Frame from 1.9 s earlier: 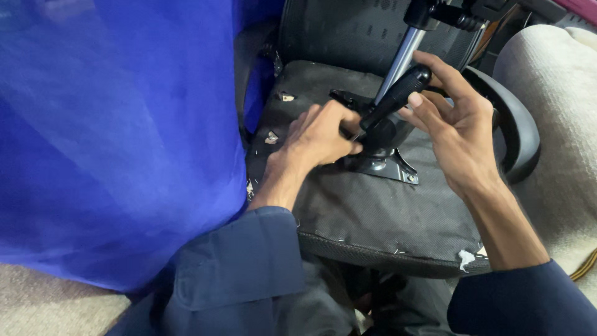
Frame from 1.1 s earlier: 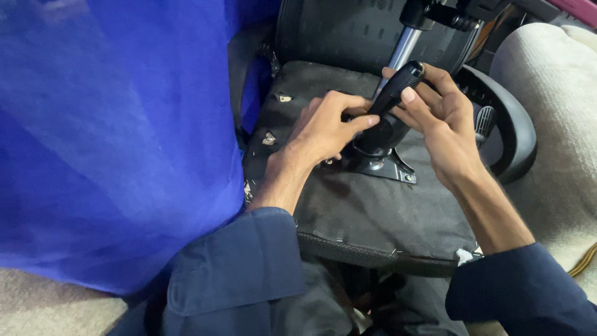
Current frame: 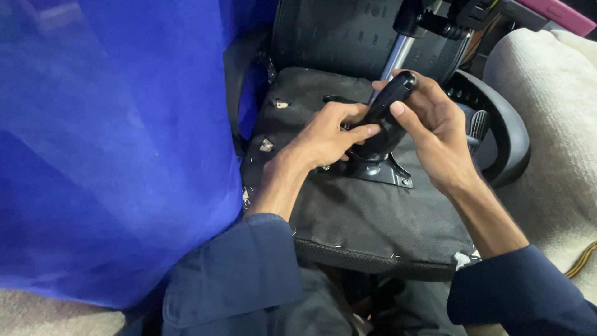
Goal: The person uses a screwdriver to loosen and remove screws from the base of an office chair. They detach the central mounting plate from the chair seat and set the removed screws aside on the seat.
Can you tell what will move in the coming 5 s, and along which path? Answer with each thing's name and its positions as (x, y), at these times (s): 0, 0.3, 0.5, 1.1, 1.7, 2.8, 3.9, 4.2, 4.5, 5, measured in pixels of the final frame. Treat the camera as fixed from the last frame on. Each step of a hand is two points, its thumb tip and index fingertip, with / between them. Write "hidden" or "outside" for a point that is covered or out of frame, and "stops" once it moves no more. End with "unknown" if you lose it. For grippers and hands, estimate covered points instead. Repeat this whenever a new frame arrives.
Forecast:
black-handled screwdriver: (384, 103) (387, 105) (380, 107) (383, 100) (385, 103) (382, 110) (380, 113) (385, 115) stops
left hand: (379, 129)/(377, 116) (378, 139)/(359, 119) (379, 132)/(368, 114) (378, 127)/(370, 109) (371, 132)/(364, 120) (365, 142)/(357, 126) (382, 146)/(362, 133) (381, 149)/(359, 136) (379, 145)/(366, 128) (378, 148)/(360, 129)
right hand: (397, 106)/(395, 74) (381, 116)/(384, 78) (385, 111)/(389, 76) (391, 106)/(393, 78) (394, 112)/(397, 76) (395, 117)/(390, 84) (400, 118)/(404, 87) (395, 120)/(400, 90) (403, 114)/(403, 78) (398, 122)/(400, 77)

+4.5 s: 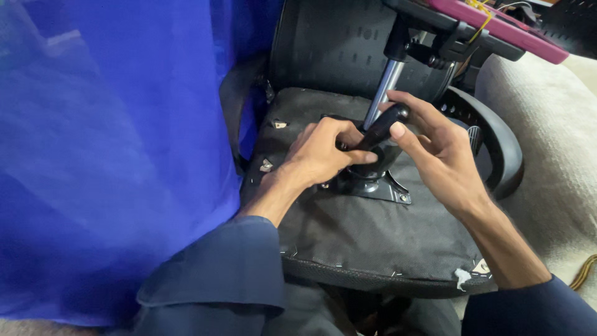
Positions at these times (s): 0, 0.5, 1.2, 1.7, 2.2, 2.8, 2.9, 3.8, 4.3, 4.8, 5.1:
black-handled screwdriver: (378, 132) (382, 132) (379, 132) (385, 129) (382, 127) (378, 134) (381, 134) (381, 131) (380, 126) (381, 125) (376, 119)
right hand: (394, 132)/(393, 97) (390, 140)/(389, 97) (393, 136)/(402, 87) (397, 133)/(404, 90) (398, 136)/(405, 92) (383, 142)/(392, 96) (383, 137)/(392, 98) (379, 140)/(382, 97) (382, 135)/(383, 99) (385, 134)/(388, 98) (386, 131)/(383, 95)

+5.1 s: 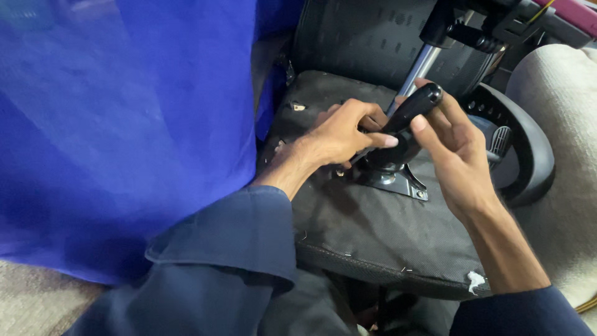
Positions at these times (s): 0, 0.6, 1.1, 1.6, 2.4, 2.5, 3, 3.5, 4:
left hand: (397, 145)/(386, 128) (395, 149)/(379, 132) (398, 148)/(374, 132) (399, 146)/(382, 128) (396, 153)/(380, 133) (403, 152)/(387, 133) (403, 144)/(387, 133) (404, 146)/(393, 132) (405, 140)/(394, 127)
right hand: (418, 125)/(418, 87) (412, 126)/(423, 85) (416, 122)/(419, 88) (418, 120)/(425, 87) (409, 128)/(414, 91) (413, 125)/(420, 92) (416, 122)/(426, 87) (423, 118)/(435, 75) (424, 115)/(426, 77)

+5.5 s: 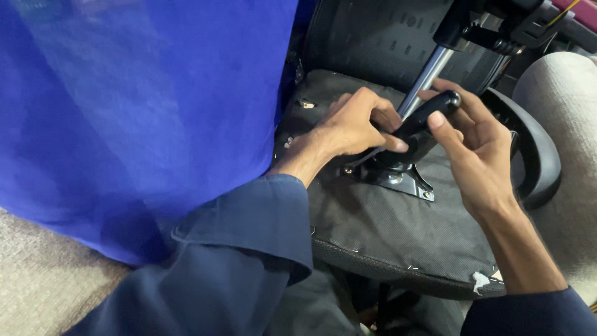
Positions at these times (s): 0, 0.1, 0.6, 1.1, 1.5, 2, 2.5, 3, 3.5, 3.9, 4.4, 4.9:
black-handled screwdriver: (422, 117) (421, 122) (426, 123) (423, 118) (423, 119) (427, 121) (425, 117) (423, 114) (423, 119) (420, 124) (421, 126) (430, 126)
left hand: (401, 149)/(396, 124) (401, 153)/(392, 129) (413, 153)/(394, 129) (412, 152)/(394, 128) (407, 155)/(392, 133) (414, 154)/(397, 130) (413, 152)/(394, 133) (407, 147)/(393, 125) (399, 152)/(392, 129) (405, 158)/(389, 131) (408, 162)/(392, 138) (409, 160)/(391, 138)
right hand: (433, 119)/(436, 86) (425, 124)/(435, 88) (428, 127)/(442, 85) (431, 126)/(444, 80) (434, 129)/(440, 94) (430, 125)/(440, 92) (428, 124)/(434, 81) (433, 122)/(432, 81) (438, 126)/(434, 89) (435, 129)/(426, 86) (429, 141)/(422, 99) (434, 136)/(441, 103)

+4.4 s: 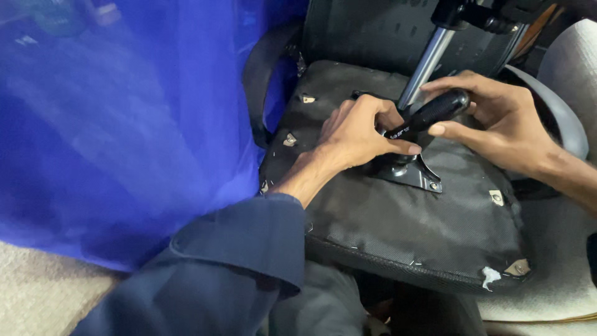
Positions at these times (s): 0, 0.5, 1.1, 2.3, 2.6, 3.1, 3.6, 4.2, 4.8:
left hand: (413, 154)/(396, 130) (413, 152)/(395, 130) (411, 152)/(403, 130) (408, 141)/(405, 122) (411, 140)/(406, 120) (408, 143)/(401, 120) (407, 140)/(402, 124) (408, 140)/(399, 123) (409, 144)/(396, 124)
right hand: (434, 131)/(424, 88) (439, 126)/(446, 90) (435, 117)/(446, 83) (445, 117)/(447, 80) (445, 112)/(452, 74) (443, 113)/(454, 72) (451, 108)/(453, 77) (452, 116)/(453, 83) (451, 116)/(450, 82)

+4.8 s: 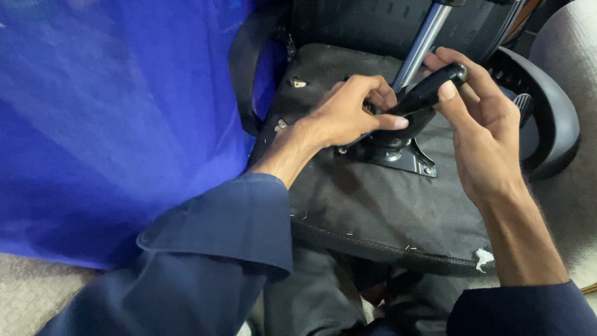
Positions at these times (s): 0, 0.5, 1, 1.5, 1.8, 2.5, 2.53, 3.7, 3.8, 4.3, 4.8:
left hand: (405, 126)/(392, 105) (404, 130)/(393, 108) (402, 131)/(387, 111) (404, 139)/(386, 111) (406, 129)/(397, 106) (407, 134)/(392, 108) (408, 132)/(395, 107) (407, 125)/(399, 109) (409, 131)/(395, 111) (400, 125)/(389, 102) (404, 123)/(387, 105)
right hand: (449, 94)/(449, 59) (441, 97)/(448, 58) (431, 99)/(444, 51) (422, 103)/(433, 54) (440, 100)/(445, 62) (431, 95)/(446, 52) (435, 95)/(448, 54) (445, 94)/(447, 57) (431, 96)/(441, 50) (434, 93)/(437, 49) (440, 94)/(444, 48)

